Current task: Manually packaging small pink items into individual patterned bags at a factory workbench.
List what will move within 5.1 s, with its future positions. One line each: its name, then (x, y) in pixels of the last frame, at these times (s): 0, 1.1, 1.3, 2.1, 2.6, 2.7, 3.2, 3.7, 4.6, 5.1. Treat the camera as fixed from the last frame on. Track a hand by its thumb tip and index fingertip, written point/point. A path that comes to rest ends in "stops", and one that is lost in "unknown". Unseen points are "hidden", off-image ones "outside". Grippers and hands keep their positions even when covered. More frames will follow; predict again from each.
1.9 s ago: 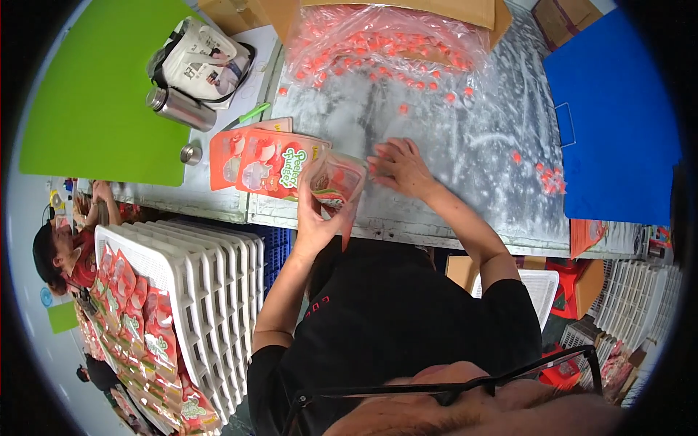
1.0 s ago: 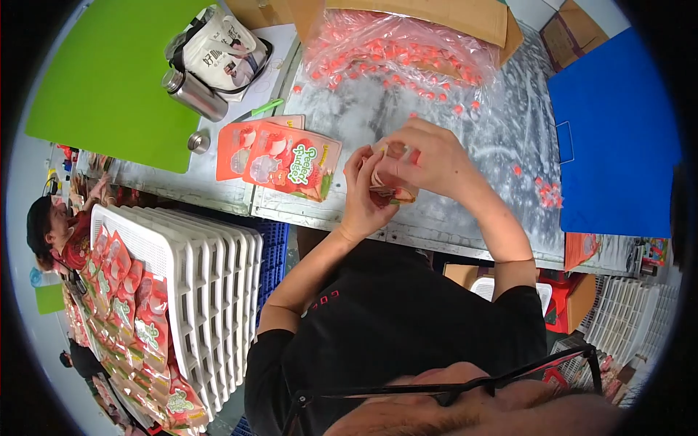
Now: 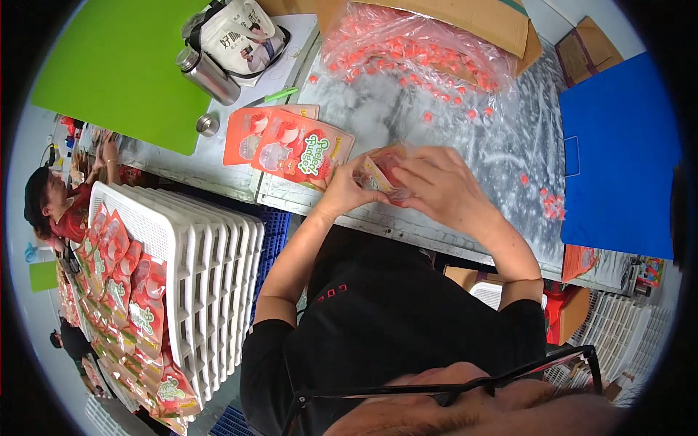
red patterned candy pouch: (386, 177) (373, 171) (384, 172) (380, 185) (378, 181) (378, 183) (373, 191) (356, 190) (110, 263) (142, 273)
left hand: (388, 206)/(382, 152) (388, 192)/(376, 154) (383, 188)/(374, 157) (367, 163)/(349, 144) (391, 198)/(372, 159) (372, 175)/(345, 144) (367, 167)/(371, 158) (341, 165)/(348, 158) (105, 280)/(101, 277) (150, 239)/(124, 245)
right hand: (411, 195)/(405, 177) (404, 177)/(393, 161) (406, 167)/(402, 152) (393, 156)/(387, 152) (391, 155)/(387, 150) (391, 155)/(387, 150) (381, 165)/(378, 158) (371, 158)/(366, 156) (361, 126)/(348, 125) (374, 137)/(369, 138)

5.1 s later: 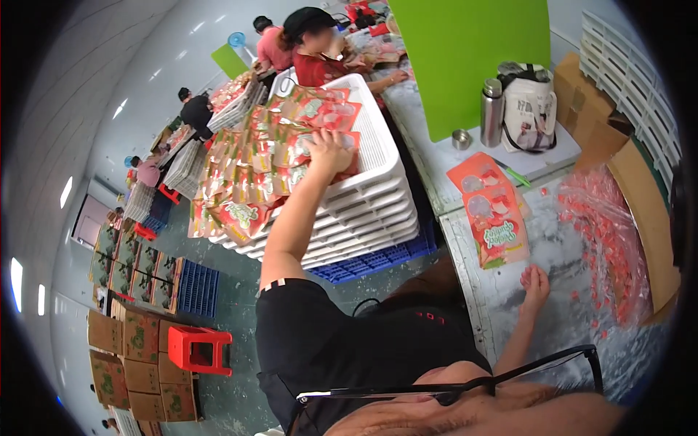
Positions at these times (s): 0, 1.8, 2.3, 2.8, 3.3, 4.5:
red patterned candy pouch: (497, 227) (491, 211) (491, 216) (481, 228) (489, 263) (493, 253)
left hand: (356, 146)/(334, 125) (494, 250)/(489, 247) (499, 237)/(492, 239) (514, 252)/(511, 247) (487, 282)/(509, 262) (482, 271)/(501, 232)
right hand: (534, 269)/(531, 266) (509, 244)/(516, 236) (492, 256)/(498, 248) (482, 260)/(486, 249) (496, 270)/(494, 265) (539, 276)/(551, 262)

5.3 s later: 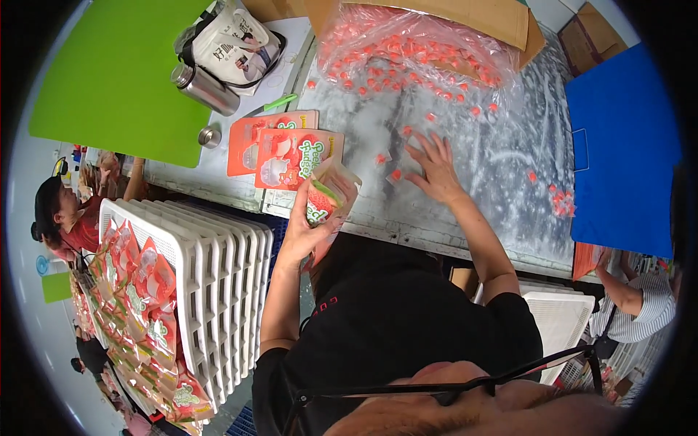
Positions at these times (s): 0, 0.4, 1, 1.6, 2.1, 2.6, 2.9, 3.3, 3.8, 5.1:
red patterned candy pouch: (329, 202) (336, 196) (347, 194) (368, 188) (354, 183) (342, 190) (333, 193) (342, 191) (318, 190) (361, 179)
handful of pink candies: (399, 158) (385, 170) (392, 171) (385, 147) hidden hidden hidden hidden hidden hidden
handful of pink candies: hidden hidden hidden hidden (384, 88) (403, 132) (389, 133) (386, 143) (363, 152) (376, 155)
left hand: (338, 222)/(319, 172) (344, 217)/(323, 169) (361, 212)/(352, 164) (376, 211)/(359, 158) (360, 208)/(330, 160) (351, 214)/(320, 167) (345, 215)/(310, 170) (346, 214)/(320, 168) (329, 213)/(297, 170) (367, 203)/(342, 156)
right hand: (409, 175)/(406, 147) (381, 184)/(377, 163) (380, 179)/(375, 166) (384, 138)/(373, 139) (365, 104)/(367, 87) (432, 120)/(423, 107) (385, 141)/(382, 119) (382, 154)/(383, 142) (356, 171)/(358, 142) (381, 143)/(365, 141)

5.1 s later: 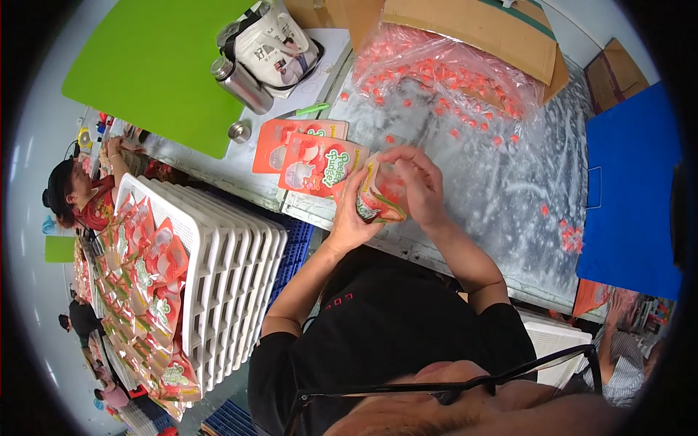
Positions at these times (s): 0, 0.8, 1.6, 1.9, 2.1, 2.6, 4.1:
red patterned candy pouch: (380, 194) (353, 198) (342, 199) (341, 200) (340, 198) (388, 192) (398, 207)
handful of pink candies: hidden (421, 146) (414, 166) (393, 170) (391, 175) (440, 165) hidden
left hand: (383, 218)/(364, 169) (365, 222)/(330, 172) (358, 224)/(321, 181) (356, 225)/(320, 179) (356, 223)/(321, 178) (395, 214)/(366, 168) (394, 236)/(405, 196)
right hand: (402, 161)/(388, 158) (438, 134)/(429, 125) (420, 179)/(426, 150) (381, 182)/(388, 157) (382, 181)/(385, 170) (446, 142)/(444, 128) (418, 219)/(414, 210)

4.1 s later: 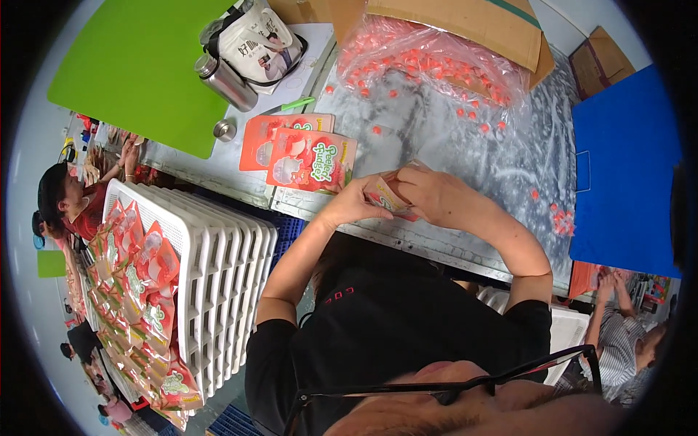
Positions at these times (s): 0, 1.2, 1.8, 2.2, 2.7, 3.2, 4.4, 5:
red patterned candy pouch: (390, 196) (386, 195) (388, 202) (387, 204) (372, 199) (357, 192) (150, 274) (150, 274)
left hand: (388, 226)/(396, 186) (382, 207)/(383, 183) (370, 187)/(380, 185) (369, 185)/(380, 186) (353, 176)/(368, 175) (330, 169)/(351, 158) (101, 260)/(93, 270) (145, 191)/(131, 186)
right hand: (411, 207)/(407, 199) (412, 194)/(406, 181) (412, 175)/(410, 170) (404, 179)/(397, 173) (390, 171)/(385, 166) (365, 169)/(376, 135) (372, 136)/(362, 136) (413, 131)/(411, 124)

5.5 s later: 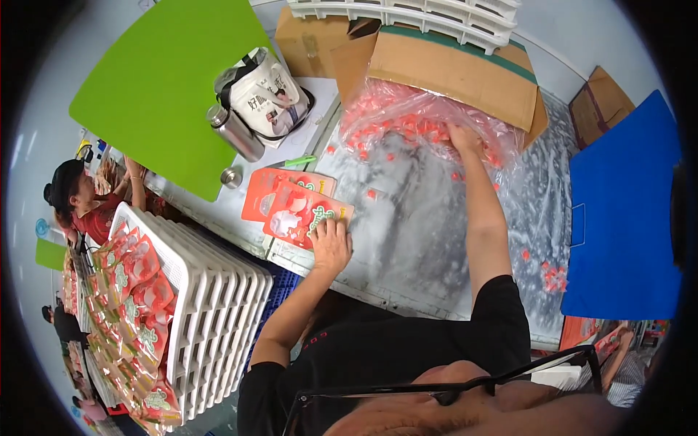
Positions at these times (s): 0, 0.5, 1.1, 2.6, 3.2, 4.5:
red patterned candy pouch: (308, 217) (317, 245) (333, 255) (324, 281) (314, 274) (339, 258)
handful of pink candies: (456, 134) (424, 173) (401, 198) (376, 222) (390, 243) (370, 246)
left hand: (350, 234)/(341, 221) (356, 247)/(349, 248) (363, 254)/(358, 255) (324, 287)/(329, 255) (316, 283)/(316, 251) (363, 278)/(356, 234)
right hand: (446, 122)/(459, 125) (423, 181)/(428, 162) (370, 273)/(366, 265) (355, 236)/(356, 212) (411, 229)/(401, 221) (362, 238)/(365, 230)

